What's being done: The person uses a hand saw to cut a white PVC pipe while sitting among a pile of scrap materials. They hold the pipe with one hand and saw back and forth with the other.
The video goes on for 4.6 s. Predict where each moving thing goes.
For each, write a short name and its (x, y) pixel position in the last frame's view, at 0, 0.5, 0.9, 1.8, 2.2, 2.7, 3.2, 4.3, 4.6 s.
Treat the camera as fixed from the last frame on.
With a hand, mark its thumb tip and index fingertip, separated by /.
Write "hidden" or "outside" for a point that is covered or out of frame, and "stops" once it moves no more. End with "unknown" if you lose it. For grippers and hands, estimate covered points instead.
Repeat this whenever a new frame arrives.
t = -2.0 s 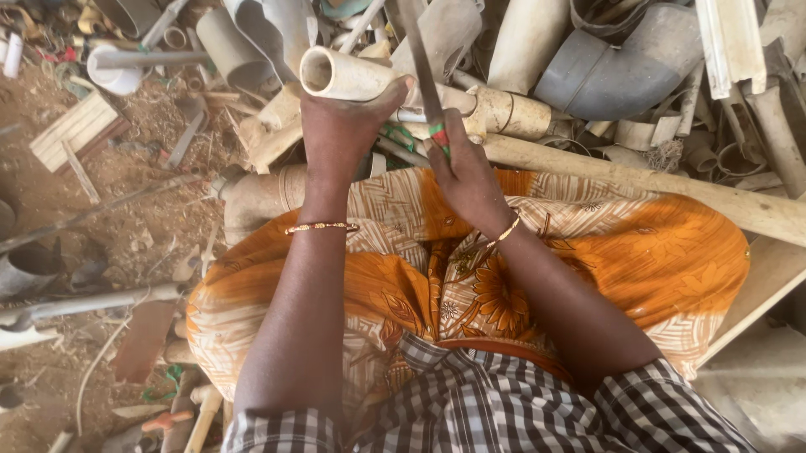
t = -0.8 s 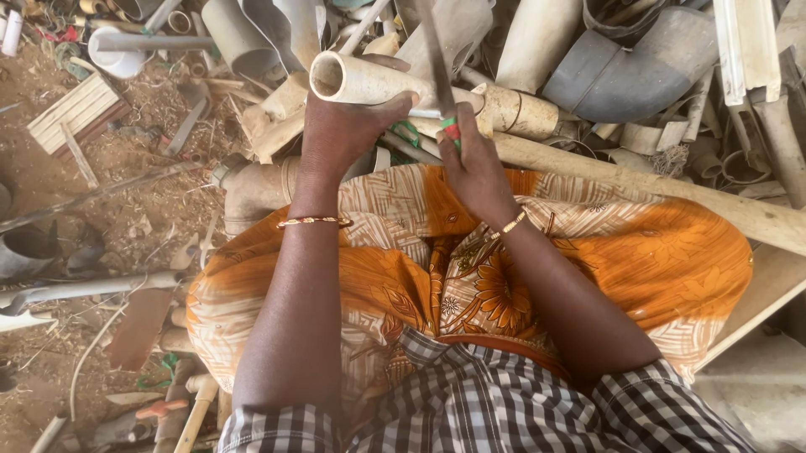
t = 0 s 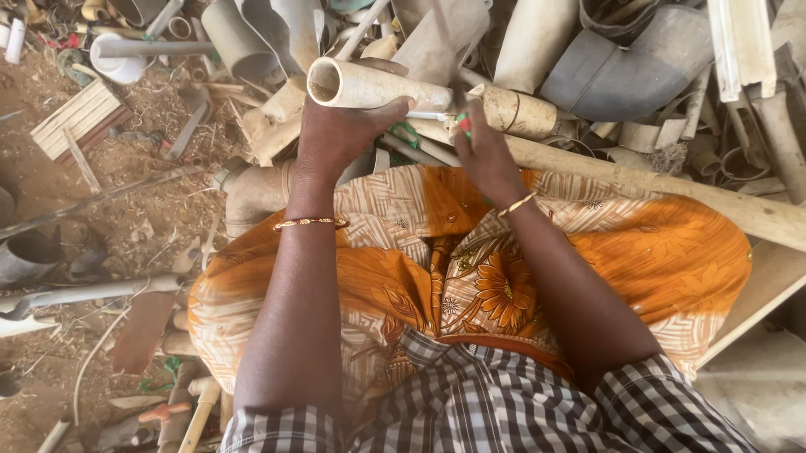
white PVC pipe: (384, 89) (383, 85) (384, 76) (384, 73) (390, 69) (382, 76) (385, 84) stops
saw blade with green and red handle: (456, 83) (448, 80) (446, 86) (438, 85) (443, 84) (448, 84) (460, 81) (452, 76) (443, 79)
left hand: (409, 105)/(395, 71) (409, 104)/(394, 72) (415, 79)/(396, 60) (413, 88)/(386, 73) (418, 80)/(388, 72) (412, 81)/(371, 65) (414, 87)/(378, 70) (414, 100)/(386, 83) (413, 98)/(385, 79)
right hand: (450, 128)/(458, 112) (448, 131)/(455, 118) (440, 139)/(452, 120) (440, 139)/(448, 126) (441, 140)/(452, 124) (444, 134)/(457, 111) (453, 127)/(463, 108) (452, 126)/(460, 109) (450, 130)/(455, 120)

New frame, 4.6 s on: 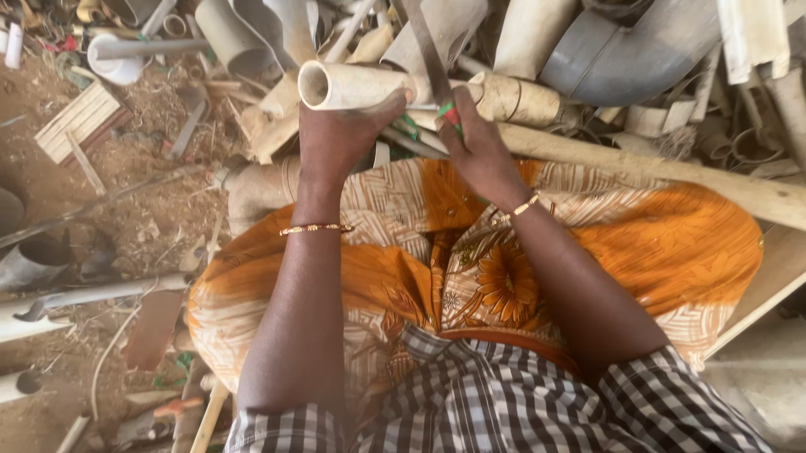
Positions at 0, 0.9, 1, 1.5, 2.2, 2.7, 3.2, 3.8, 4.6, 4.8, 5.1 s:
white PVC pipe: (378, 88) (381, 93) (380, 93) (381, 92) (383, 81) (381, 79) (381, 69) (372, 85) (373, 85) (373, 84) (381, 94)
saw blade with green and red handle: (437, 78) (461, 75) (458, 78) (442, 83) (451, 85) (432, 88) (433, 83) (453, 81) (459, 82) (443, 77) (446, 83)
left hand: (405, 99)/(378, 81) (409, 107)/(390, 72) (407, 107)/(390, 74) (406, 107)/(391, 75) (411, 84)/(375, 79) (409, 75)/(377, 80) (407, 67)/(366, 76) (398, 80)/(364, 73) (398, 89)/(374, 78) (404, 95)/(385, 75) (409, 111)/(396, 74)
right hand: (446, 129)/(451, 119) (455, 122)/(462, 114) (453, 125)/(459, 116) (450, 133)/(455, 123) (444, 133)/(456, 109) (433, 137)/(442, 124) (433, 143)/(443, 125) (446, 130)/(456, 111) (454, 125)/(460, 113) (449, 127)/(453, 115) (452, 132)/(457, 121)

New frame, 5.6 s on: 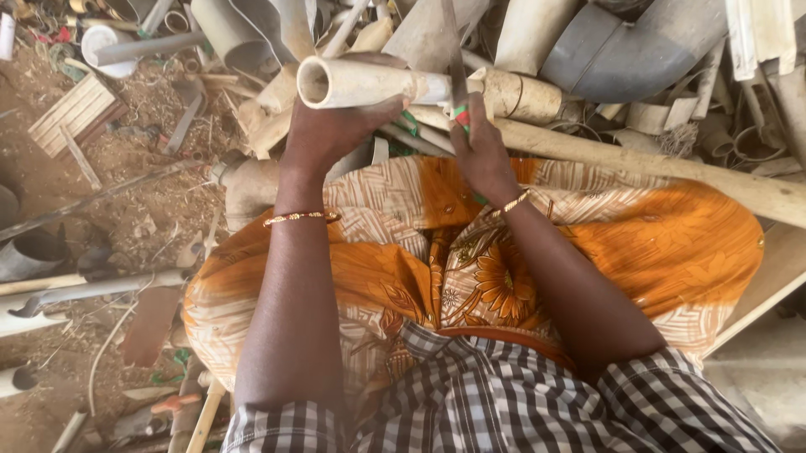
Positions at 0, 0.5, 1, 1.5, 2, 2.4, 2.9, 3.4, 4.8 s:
saw blade with green and red handle: (458, 78) (464, 79) (446, 85) (437, 82) (431, 81) (455, 79) (456, 81) (443, 85) (464, 76)
left hand: (405, 105)/(393, 70) (404, 101)/(390, 68) (405, 89)/(385, 65) (400, 93)/(383, 72) (401, 85)/(379, 66) (397, 82)/(372, 73) (400, 76)/(373, 69) (401, 72)/(364, 66) (405, 121)/(402, 75)
right hand: (449, 125)/(458, 104) (455, 124)/(471, 96) (445, 133)/(453, 116) (437, 133)/(444, 117) (437, 129)/(444, 111) (450, 125)/(463, 103) (446, 129)/(459, 109) (440, 133)/(450, 114) (456, 123)/(467, 104)

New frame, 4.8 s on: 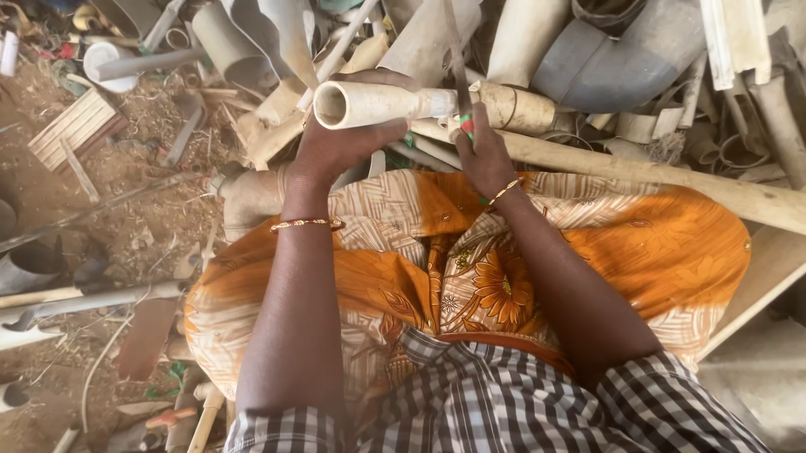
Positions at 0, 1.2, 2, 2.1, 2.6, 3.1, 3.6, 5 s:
saw blade with green and red handle: (461, 83) (443, 86) (442, 87) (457, 83) (460, 85) (435, 89) (458, 83) (463, 85)
left hand: (405, 126)/(401, 81) (406, 125)/(401, 86) (405, 117)/(396, 84) (405, 117)/(396, 83) (411, 117)/(405, 85) (400, 89)/(398, 76) (405, 98)/(395, 78) (411, 105)/(397, 82)
right hand: (454, 129)/(464, 110) (444, 135)/(455, 110) (446, 134)/(454, 123) (450, 130)/(460, 115) (455, 130)/(465, 115) (442, 138)/(449, 125) (454, 133)/(467, 112) (455, 131)/(472, 104)

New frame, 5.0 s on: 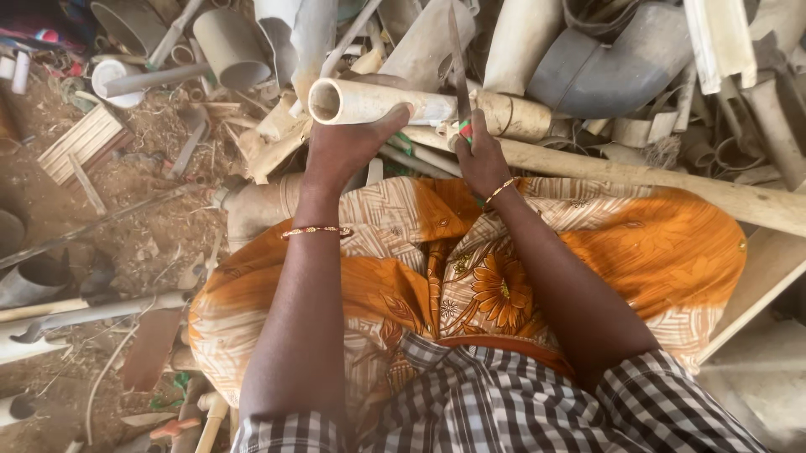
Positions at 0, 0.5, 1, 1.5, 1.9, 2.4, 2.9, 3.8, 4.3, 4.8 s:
white PVC pipe: (383, 104) (381, 97) (382, 100) (380, 93) (379, 86) (375, 92) (375, 91) (377, 85) (378, 89) (386, 85)
saw blade with green and red handle: (461, 88) (447, 87) (459, 84) (456, 88) (450, 88) (416, 98) (437, 95) (424, 89) (416, 88) (432, 75)
left hand: (408, 109)/(394, 86) (409, 109)/(391, 85) (408, 110)/(395, 83) (406, 95)/(394, 79) (406, 74)/(383, 76) (402, 73)/(364, 71) (403, 68)/(371, 80) (402, 69)/(378, 75) (403, 70)/(376, 75) (421, 86)/(401, 95)
right hand: (453, 134)/(470, 107) (450, 136)/(461, 115) (456, 130)/(465, 109) (445, 134)/(456, 114) (436, 134)/(443, 121) (417, 151)/(421, 138) (432, 140)/(439, 123) (420, 143)/(426, 125) (420, 137)/(423, 127) (438, 131)/(444, 106)

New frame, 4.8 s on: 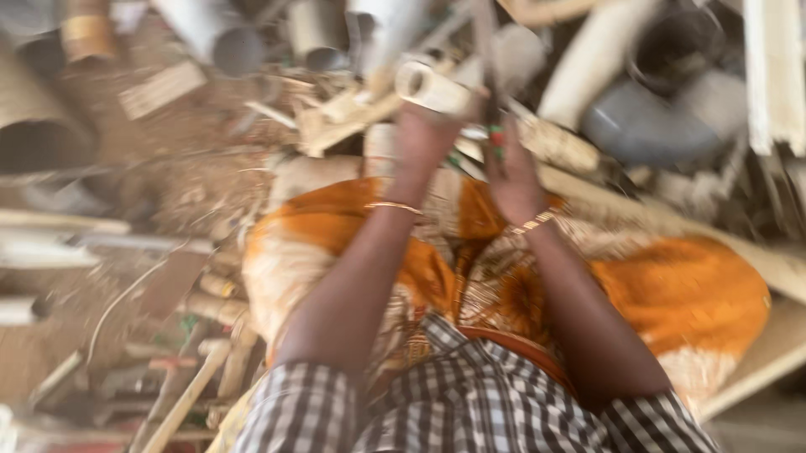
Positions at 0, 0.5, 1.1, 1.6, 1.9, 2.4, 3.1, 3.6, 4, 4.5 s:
white PVC pipe: (450, 97) (468, 119) (458, 127) (461, 122) (463, 126) (455, 147) (456, 141) (459, 141) (456, 146) (459, 131)
saw blade with green and red handle: (491, 96) (505, 109) (526, 119) (532, 138) (545, 136) (543, 153) (516, 163) (517, 164) (518, 162) (536, 123)
left hand: (482, 102)/(460, 109) (498, 126)/(465, 117) (478, 127)/(446, 118) (481, 123)/(448, 109) (484, 128)/(451, 115) (474, 149)/(442, 136) (473, 150)/(451, 135) (472, 154)/(451, 144) (472, 158)/(449, 143) (476, 141)/(441, 124)
right hand: (487, 146)/(496, 125) (499, 160)/(512, 136) (504, 166)/(517, 156) (518, 181)/(531, 178) (526, 179)/(536, 175) (528, 191)/(543, 183) (515, 201)/(527, 187) (516, 201)/(528, 189) (518, 198)/(529, 184) (507, 172)/(528, 159)

